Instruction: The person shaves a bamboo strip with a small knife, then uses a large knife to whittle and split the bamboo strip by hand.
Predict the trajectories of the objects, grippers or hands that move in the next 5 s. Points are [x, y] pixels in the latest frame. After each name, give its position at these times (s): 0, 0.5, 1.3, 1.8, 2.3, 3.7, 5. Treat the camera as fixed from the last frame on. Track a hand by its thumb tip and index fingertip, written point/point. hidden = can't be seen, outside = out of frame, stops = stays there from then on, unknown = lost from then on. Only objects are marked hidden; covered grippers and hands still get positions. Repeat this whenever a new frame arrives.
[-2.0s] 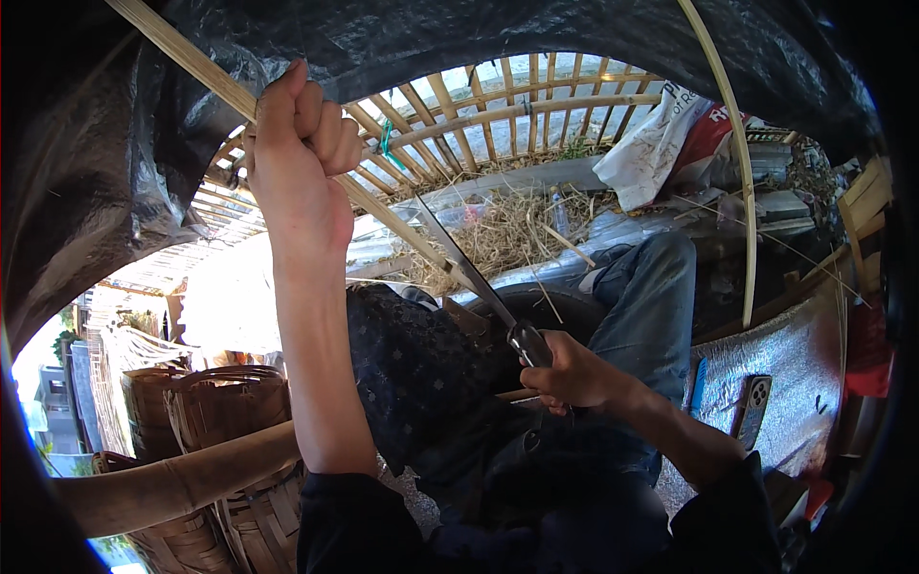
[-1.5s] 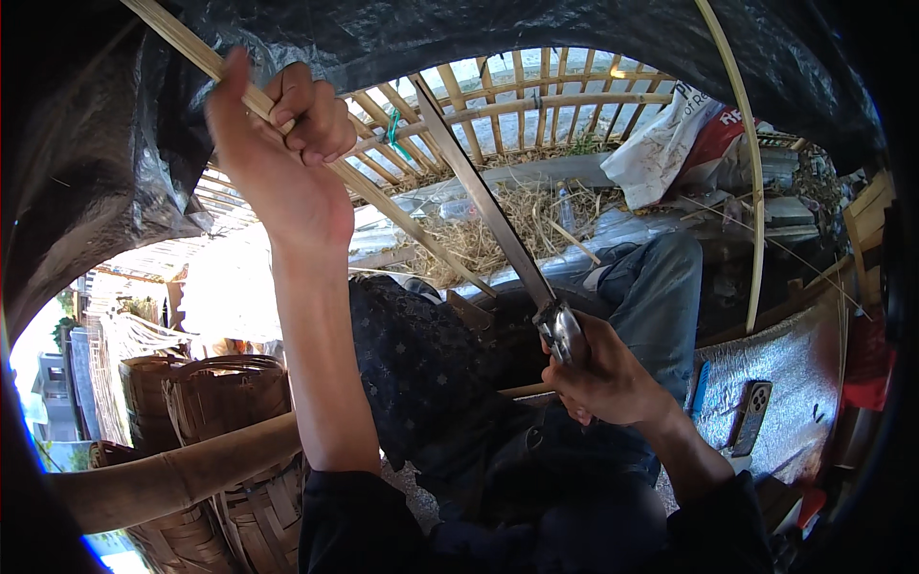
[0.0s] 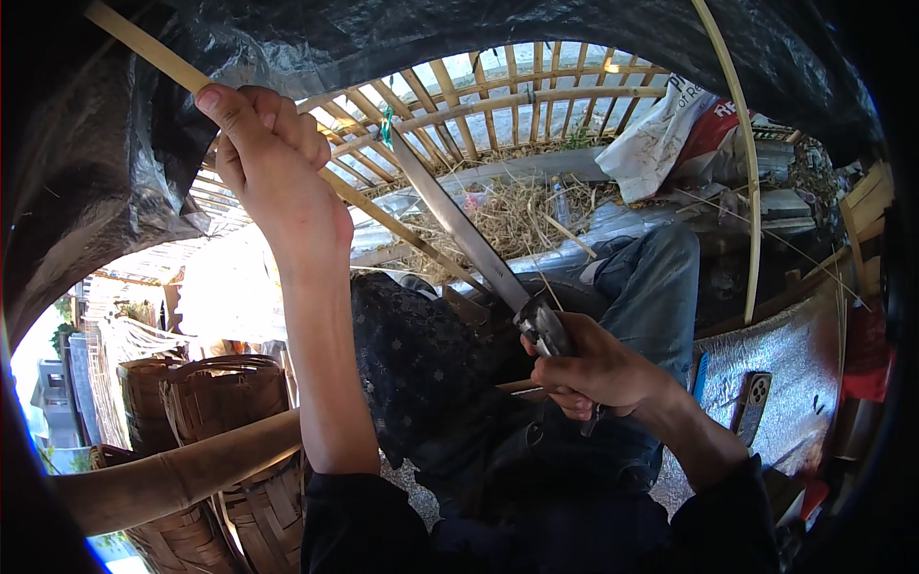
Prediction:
long flat bamboo strip: [345, 189] [337, 192] [340, 190] [323, 168] [343, 204] [349, 209] [366, 224]
large steel knife: [485, 258] [493, 251] [479, 285] [511, 260] [486, 271] [483, 284] [463, 280]
left hand: [205, 91]/[274, 132] [199, 100]/[265, 143] [192, 102]/[266, 143] [206, 95]/[260, 104] [239, 103]/[266, 169] [205, 150]/[285, 167] [212, 164]/[291, 199]
right hand: [537, 374]/[538, 357] [535, 367]/[538, 350] [518, 382]/[519, 368] [550, 381]/[552, 363] [536, 399]/[535, 380] [528, 406]/[527, 388] [517, 388]/[516, 371]

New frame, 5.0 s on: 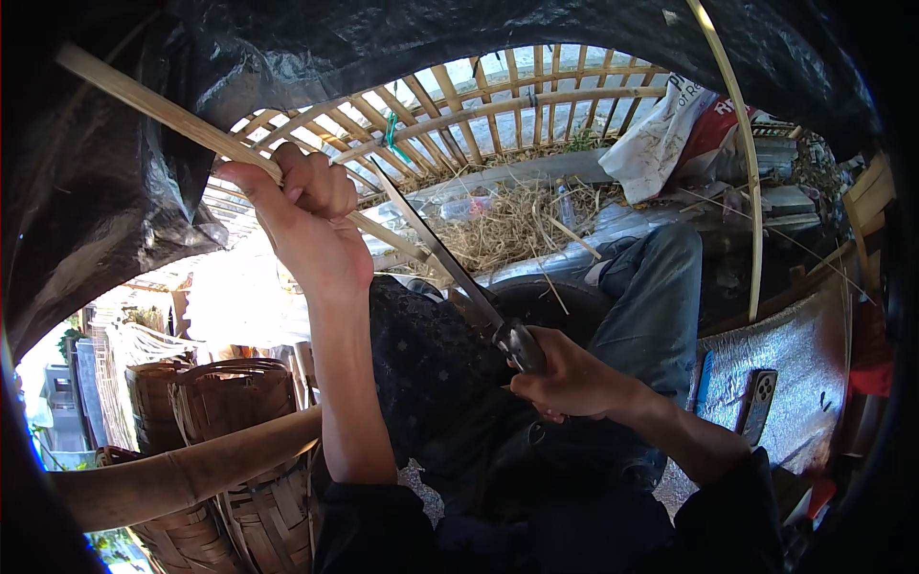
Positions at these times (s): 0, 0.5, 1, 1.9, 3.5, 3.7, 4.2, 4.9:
long flat bamboo strip: [365, 224] [362, 217] [358, 220] [357, 224] [398, 231] [392, 233] [389, 249] [317, 278]
large steel knife: [462, 278] [458, 265] [458, 233] [451, 235] [479, 288] [473, 285] [469, 294] [443, 307]
left hand: [217, 169]/[293, 201] [218, 160]/[291, 196] [217, 167]/[289, 199] [216, 174]/[288, 208] [339, 140]/[352, 201] [339, 147]/[343, 214] [328, 166]/[330, 238] [222, 206]/[235, 285]
right hand: [517, 384]/[516, 368] [520, 374]/[521, 361] [525, 364]/[514, 337] [520, 360]/[514, 339] [530, 358]/[533, 344] [522, 356]/[527, 342] [522, 370]/[529, 359] [510, 384]/[513, 364]

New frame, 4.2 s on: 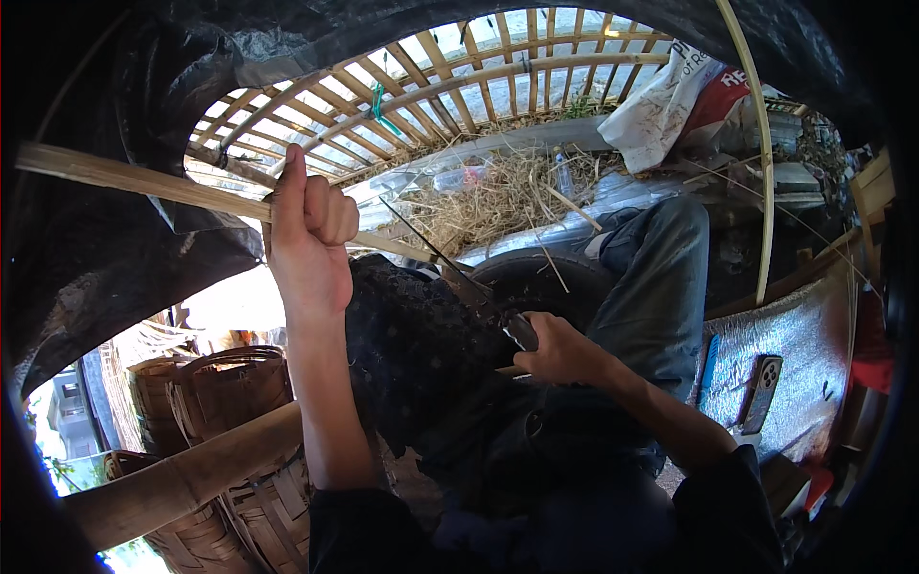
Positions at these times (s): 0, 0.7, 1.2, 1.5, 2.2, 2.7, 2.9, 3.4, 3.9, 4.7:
long flat bamboo strip: [365, 240] [284, 280] [286, 273] [304, 265] [302, 249] [283, 248] [274, 251] [285, 248] [294, 263] [245, 248]
large steel knife: [462, 276] [434, 291] [393, 251] [454, 279] [481, 284] [507, 282] [472, 272] [486, 221] [422, 283] [452, 255]
left hand: [290, 152]/[298, 232] [177, 212]/[200, 295] [210, 186]/[221, 265] [229, 168]/[237, 249] [220, 164]/[227, 240] [202, 173]/[210, 246] [178, 189]/[206, 246] [168, 221]/[227, 219] [173, 233]/[241, 241] [96, 213]/[163, 232]
right hand: [520, 357]/[528, 343] [507, 374]/[510, 351] [491, 358]/[492, 316] [520, 345]/[525, 329] [535, 333]/[538, 325] [542, 329]/[544, 322] [531, 328]/[535, 320] [544, 332]/[553, 326] [488, 381]/[490, 366] [521, 383]/[529, 371]

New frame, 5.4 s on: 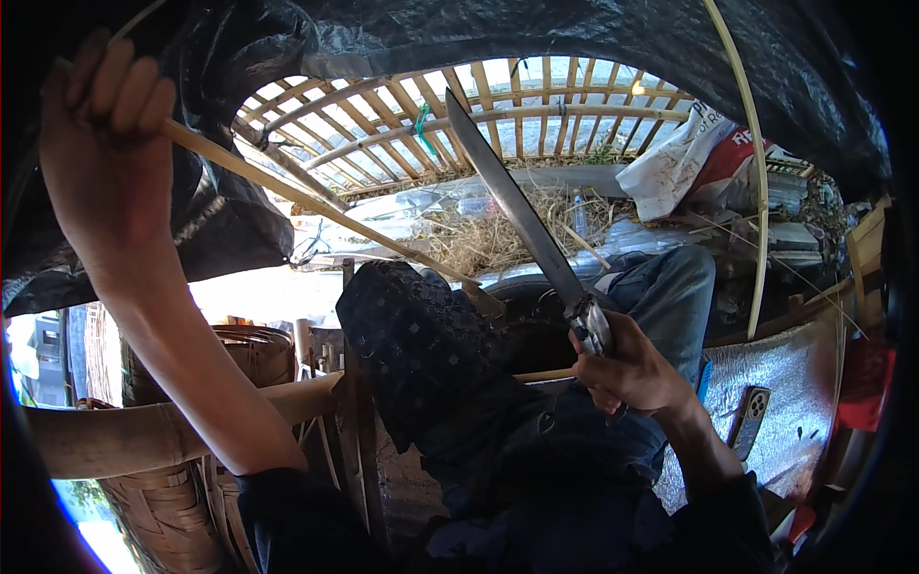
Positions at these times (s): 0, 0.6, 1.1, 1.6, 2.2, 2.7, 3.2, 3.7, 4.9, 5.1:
long flat bamboo strip: [294, 195] [294, 200] [334, 219] [331, 230] [357, 224] [356, 235] [357, 225] [347, 231] [341, 220] [346, 213]
large steel knife: [537, 238] [506, 244] [468, 263] [460, 288] [476, 264] [462, 289] [469, 280] [469, 273] [447, 248] [480, 294]
right hand: [581, 367]/[588, 352] [556, 383]/[565, 367] [522, 395]/[530, 384] [525, 411]/[531, 400] [525, 397]/[531, 387] [523, 395]/[526, 384] [522, 396]/[520, 366] [522, 395]/[527, 372] [534, 374]/[536, 344] [543, 376]/[547, 361]

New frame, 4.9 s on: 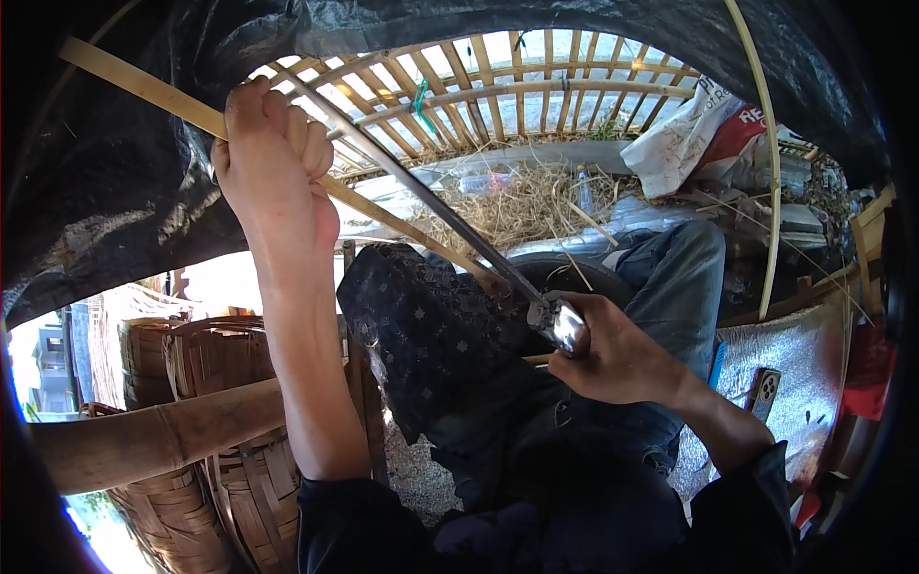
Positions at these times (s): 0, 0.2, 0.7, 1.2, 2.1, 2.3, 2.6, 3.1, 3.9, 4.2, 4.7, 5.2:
long flat bamboo strip: [342, 192] [348, 185] [392, 193] [382, 191] [377, 193] [381, 193] [387, 193] [378, 198] [360, 196] [355, 194] [357, 169] [361, 160]
large steel knife: [457, 224] [490, 273] [480, 268] [481, 265] [480, 258] [479, 257] [485, 260] [448, 225] [449, 241] [492, 262] [508, 216] [490, 224]
left hand: [268, 84]/[259, 141] [268, 76]/[263, 147] [343, 91]/[323, 162] [327, 94]/[311, 166] [309, 106]/[302, 177] unknown
right hand: [554, 358]/[554, 326] [558, 359]/[561, 343] [551, 351]/[554, 335] [552, 339]/[554, 323] [549, 335]/[552, 319] [550, 337]/[553, 321] [557, 338]/[559, 325] [536, 323]/[535, 297] [529, 320]/[526, 305] [544, 318]/[544, 310] [566, 312]/[569, 303] [551, 344]/[553, 310]

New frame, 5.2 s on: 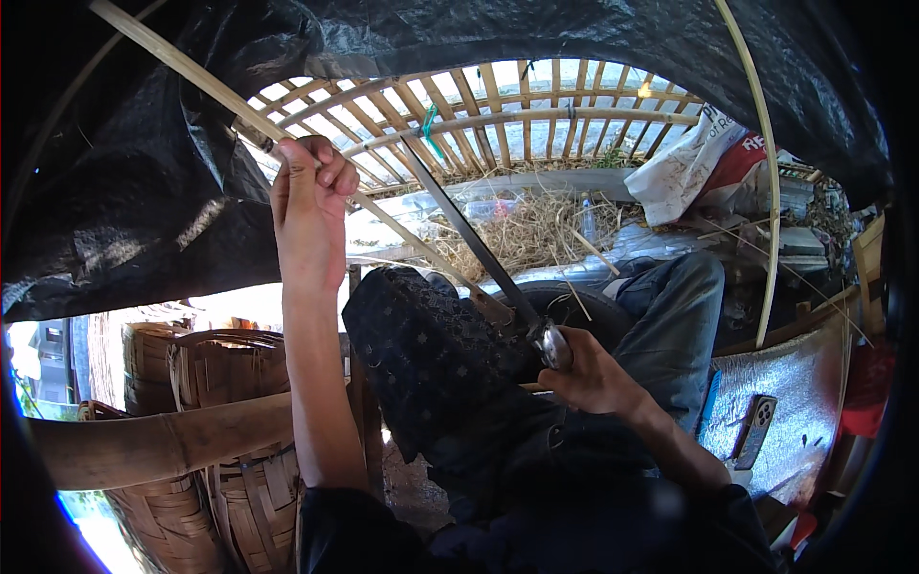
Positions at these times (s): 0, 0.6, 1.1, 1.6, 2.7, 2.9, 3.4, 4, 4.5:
long flat bamboo strip: [366, 204] [376, 218] [387, 225] [392, 224] [391, 218] [395, 214] [394, 213] [386, 217] [368, 213]
large steel knife: [488, 260] [460, 267] [454, 239] [486, 205] [462, 246] [461, 262] [467, 280] [477, 279] [481, 286]
left hand: [281, 144]/[324, 164] [334, 131]/[324, 197] [360, 141]/[339, 203] [360, 134]/[339, 194] [359, 128]/[340, 187] [359, 127]/[340, 187] [359, 122]/[347, 178] [353, 125]/[333, 180] [322, 136]/[312, 186]
right hand: [543, 376]/[547, 343] [529, 380]/[530, 366] [523, 357]/[529, 349] [527, 341]/[522, 328] [515, 351]/[518, 342] [506, 362]/[505, 346] [504, 367]/[507, 352] [526, 355]/[530, 343] [524, 349]/[529, 345]

